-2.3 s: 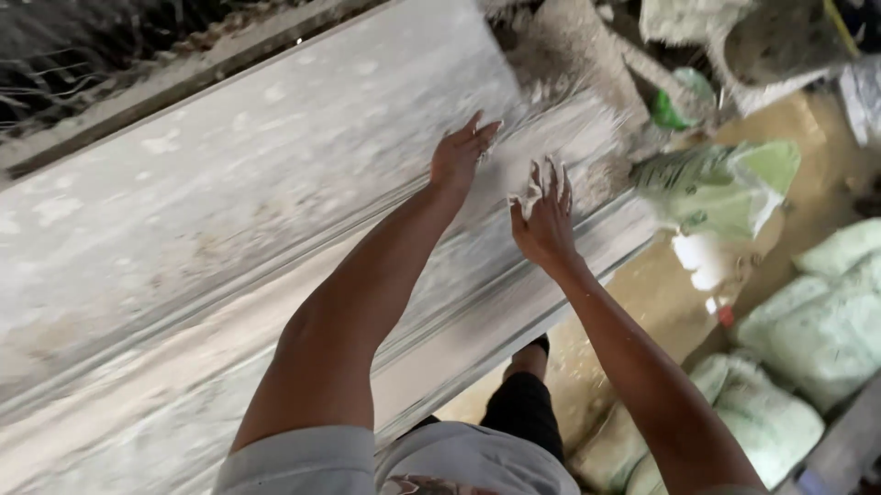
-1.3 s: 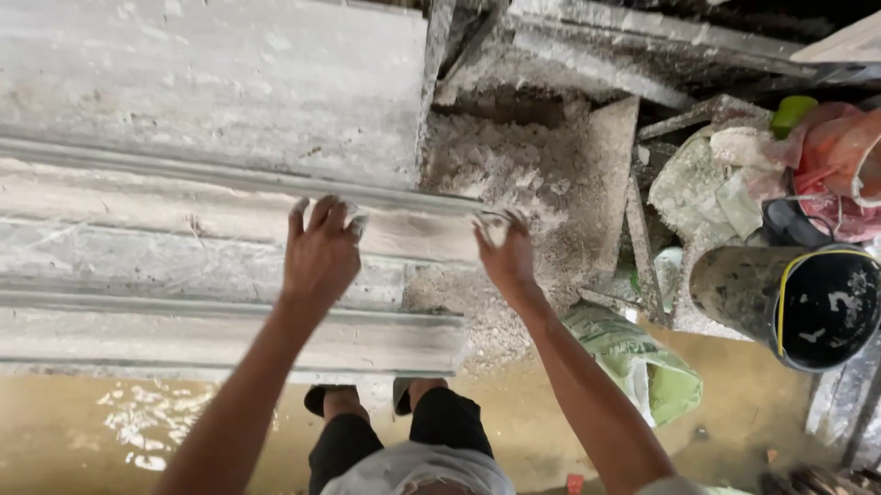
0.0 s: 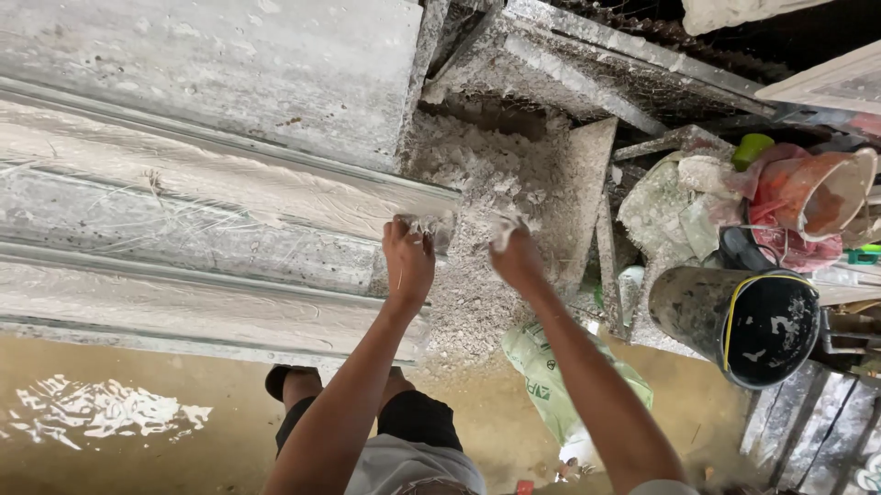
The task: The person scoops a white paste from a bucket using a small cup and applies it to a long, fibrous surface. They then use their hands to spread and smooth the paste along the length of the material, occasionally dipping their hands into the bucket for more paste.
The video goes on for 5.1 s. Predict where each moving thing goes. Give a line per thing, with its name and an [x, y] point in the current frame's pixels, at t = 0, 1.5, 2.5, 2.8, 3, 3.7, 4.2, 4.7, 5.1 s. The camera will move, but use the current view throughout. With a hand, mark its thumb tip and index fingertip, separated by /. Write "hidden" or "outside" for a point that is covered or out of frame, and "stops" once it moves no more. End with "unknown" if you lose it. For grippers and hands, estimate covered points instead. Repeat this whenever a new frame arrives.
left hand: [427, 238]/[425, 239] [458, 284]/[452, 259] [408, 242]/[411, 252] [343, 200]/[351, 214] [432, 231]/[433, 247] [355, 191]/[339, 184] [277, 143]/[263, 138] [128, 70]/[114, 70] outside
right hand: [493, 247]/[505, 224] [471, 226]/[484, 208] [455, 227]/[441, 178] [406, 186]/[398, 135] [435, 181]/[448, 154] [355, 160]/[315, 108] [265, 109]/[209, 62] [116, 31]/outside outside

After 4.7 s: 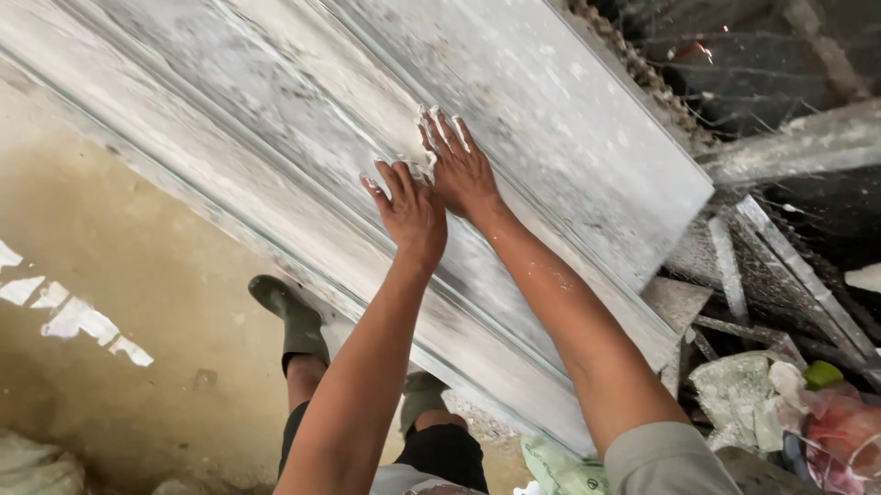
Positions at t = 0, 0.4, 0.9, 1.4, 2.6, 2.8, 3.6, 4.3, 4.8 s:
left hand: [427, 195]/[410, 177] [343, 41]/[325, 33] outside outside unknown
right hand: [434, 165]/[424, 119] outside outside outside unknown

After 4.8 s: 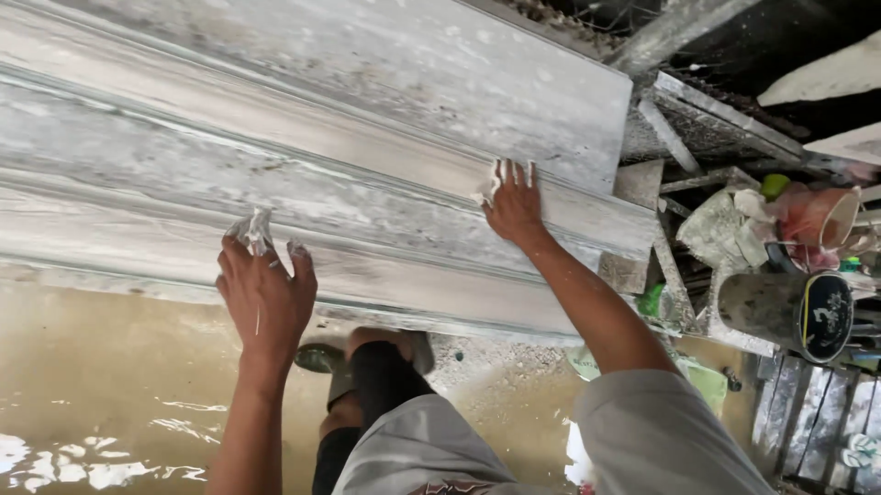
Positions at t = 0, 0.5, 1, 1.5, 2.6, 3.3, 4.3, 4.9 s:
left hand: [295, 251]/[263, 227] [448, 318]/[431, 297] [463, 320]/[451, 299] [432, 328]/[414, 312] [168, 346]/[122, 324] outside unknown
right hand: [482, 204]/[500, 184] [559, 307]/[568, 284] [573, 251]/[567, 260] [557, 275]/[555, 248] [240, 151]/[201, 66] outside unknown

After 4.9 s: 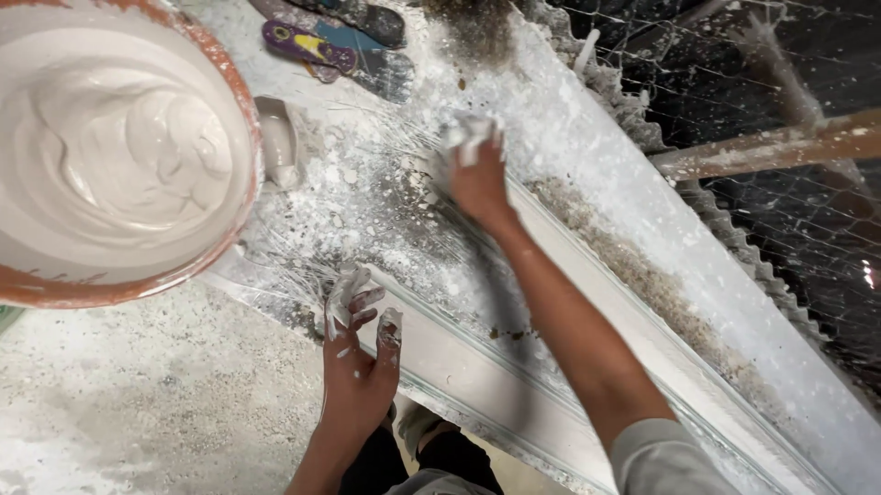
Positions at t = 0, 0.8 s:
left hand: [391, 325]/[358, 275] [442, 344]/[423, 285]
right hand: [453, 139]/[464, 125] [682, 317]/[685, 317]

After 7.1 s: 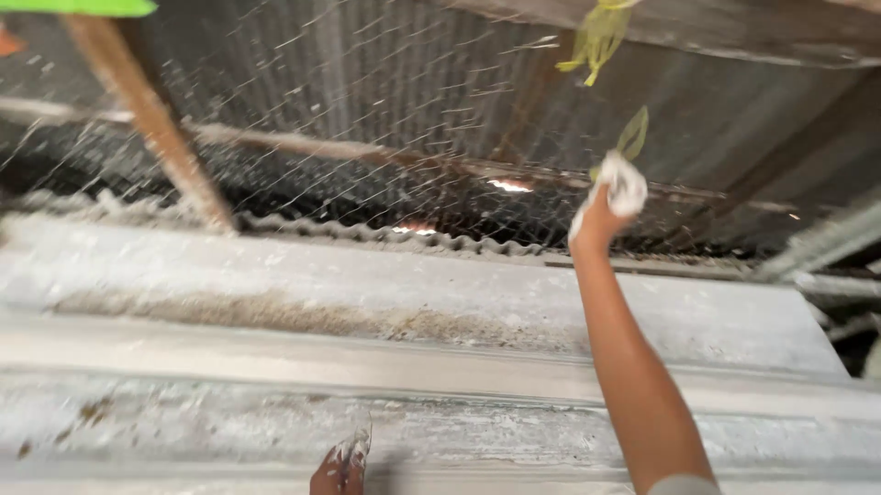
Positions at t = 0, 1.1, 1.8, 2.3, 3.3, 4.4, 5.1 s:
yellow string loop: [629, 140] [92, 299] [108, 306] [119, 311] stops
left hand: [348, 456]/[350, 440] outside outside outside outside outside outside
right hand: [607, 170]/[621, 162] [12, 313]/[8, 305] outside outside [45, 425]/[58, 419] [17, 442]/[33, 423] [26, 441]/[52, 421]

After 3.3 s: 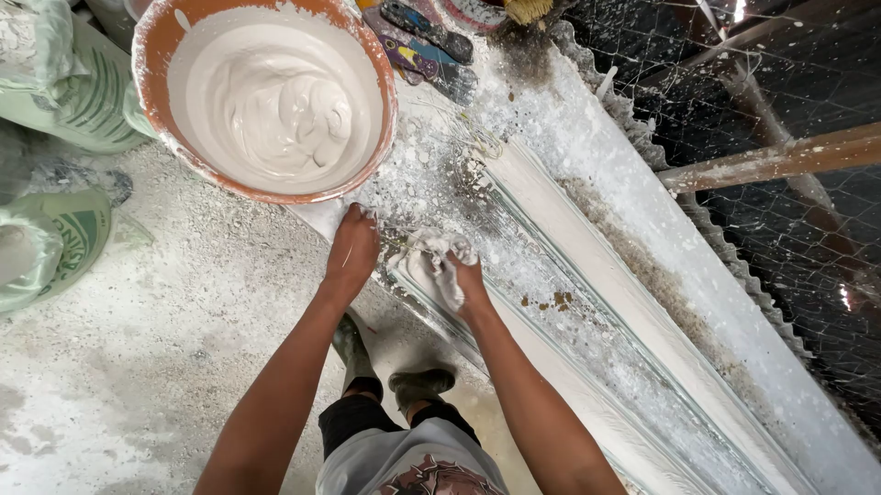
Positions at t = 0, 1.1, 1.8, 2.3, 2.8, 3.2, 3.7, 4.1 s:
yellow string loop: [388, 239] [411, 211] stops
left hand: [371, 230]/[372, 222] [398, 269]/[388, 264] [412, 281]/[409, 259] [440, 294]/[431, 275] [505, 325]/[508, 288] [429, 266]/[426, 247] [449, 271]/[453, 246] [534, 350]/[544, 316]
right hand: [444, 251]/[442, 243] [433, 259]/[446, 249] [437, 264]/[456, 257] [524, 362]/[535, 352] [571, 387]/[580, 381] [436, 257]/[461, 242] [497, 311]/[514, 319] [604, 404]/[613, 405]

